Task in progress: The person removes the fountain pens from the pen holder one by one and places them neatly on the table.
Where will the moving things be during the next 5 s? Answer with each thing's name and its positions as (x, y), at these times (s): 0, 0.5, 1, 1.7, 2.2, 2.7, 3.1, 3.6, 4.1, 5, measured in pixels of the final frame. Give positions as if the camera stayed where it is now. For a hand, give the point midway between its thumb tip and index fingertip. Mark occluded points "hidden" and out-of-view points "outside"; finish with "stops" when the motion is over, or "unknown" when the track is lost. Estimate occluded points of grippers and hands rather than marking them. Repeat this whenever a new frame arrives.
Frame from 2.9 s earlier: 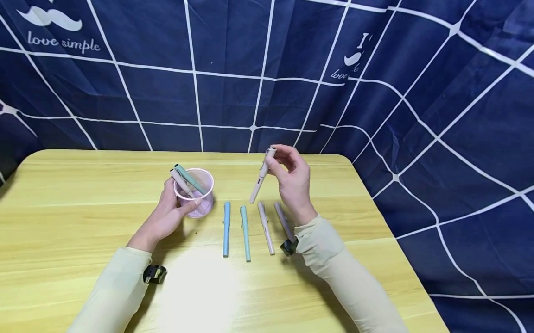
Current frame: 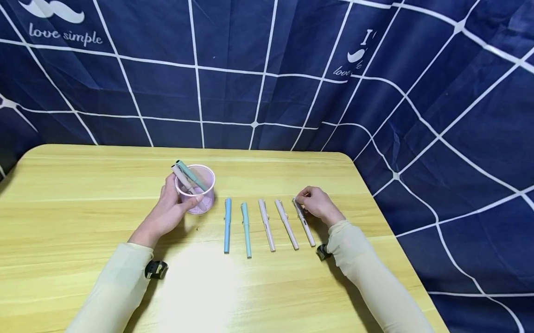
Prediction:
pale pink fountain pen: (186, 183) (186, 183) (186, 183) (186, 183) (184, 182) (182, 185) (183, 184) (189, 182) (196, 171) (221, 169)
right hand: (306, 197) (288, 168) (238, 167) (188, 174) (185, 178) (185, 182) (186, 183) (191, 177) (202, 160) (229, 152)

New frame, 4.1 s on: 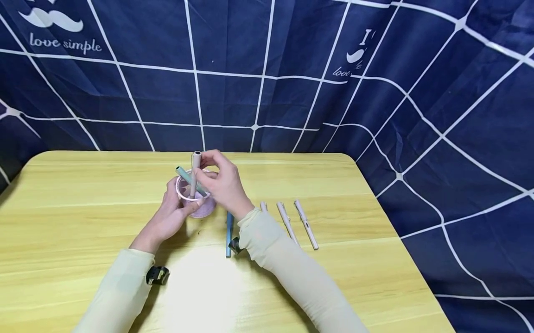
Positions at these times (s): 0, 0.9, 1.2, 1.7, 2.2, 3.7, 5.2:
pale pink fountain pen: (194, 176) (218, 173) (238, 178) (253, 184) (271, 187) (321, 208) (321, 226)
right hand: (200, 164) (227, 156) (247, 156) (260, 158) (278, 161) (327, 188) (323, 212)

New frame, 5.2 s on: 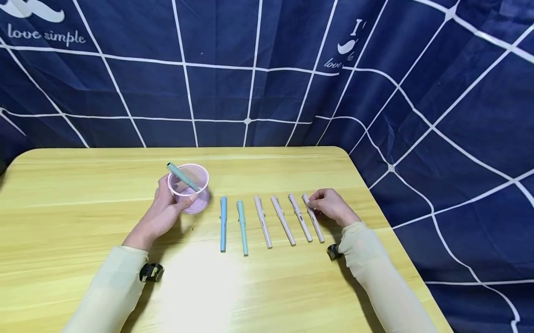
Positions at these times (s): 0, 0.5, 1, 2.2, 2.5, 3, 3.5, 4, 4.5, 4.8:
mint green fountain pen: (184, 178) (184, 178) (184, 178) (184, 178) (180, 176) (178, 178) (177, 179) (177, 176) (177, 168) (188, 165)
right hand: (317, 205) (318, 203) (305, 181) (191, 175) (185, 174) (179, 177) (179, 178) (178, 172) (176, 163) (190, 152)

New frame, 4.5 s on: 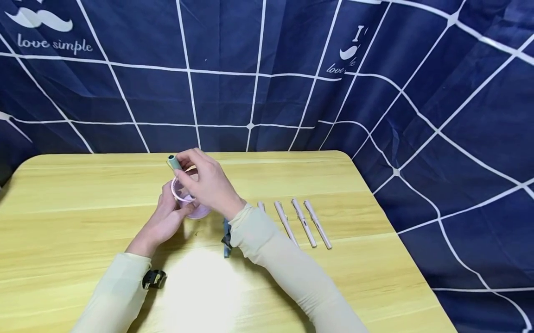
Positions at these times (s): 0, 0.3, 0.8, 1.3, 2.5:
mint green fountain pen: (181, 173) (192, 169) (242, 170) (305, 187) (341, 225)
right hand: (181, 167) (194, 157) (250, 150) (313, 164) (341, 207)

